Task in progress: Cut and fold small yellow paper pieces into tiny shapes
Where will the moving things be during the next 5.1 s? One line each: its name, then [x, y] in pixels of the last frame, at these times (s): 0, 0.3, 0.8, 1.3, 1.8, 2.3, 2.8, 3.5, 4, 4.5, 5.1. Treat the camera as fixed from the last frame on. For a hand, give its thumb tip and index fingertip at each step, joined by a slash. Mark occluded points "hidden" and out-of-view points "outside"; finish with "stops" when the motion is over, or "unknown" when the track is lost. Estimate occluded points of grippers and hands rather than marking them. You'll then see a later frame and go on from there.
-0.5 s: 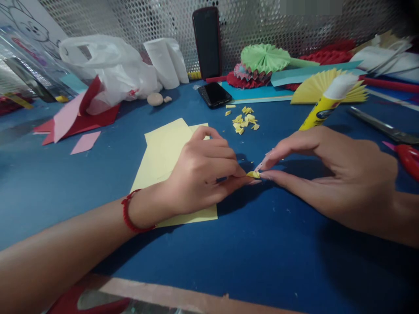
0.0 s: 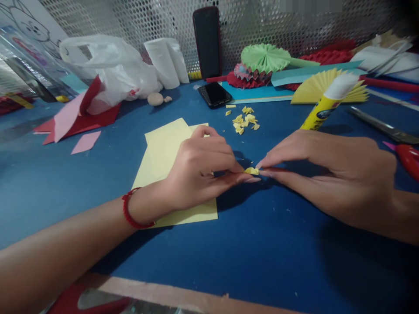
right hand: [265, 164]/[266, 167] [263, 165]/[262, 174] [261, 168]/[258, 171] [261, 173]/[258, 178] [257, 172]/[261, 175] [262, 172]/[258, 181] [263, 171]/[256, 184] [255, 171]/[256, 166] [261, 169]/[256, 175] [269, 168]/[258, 178] [260, 171]/[256, 174]

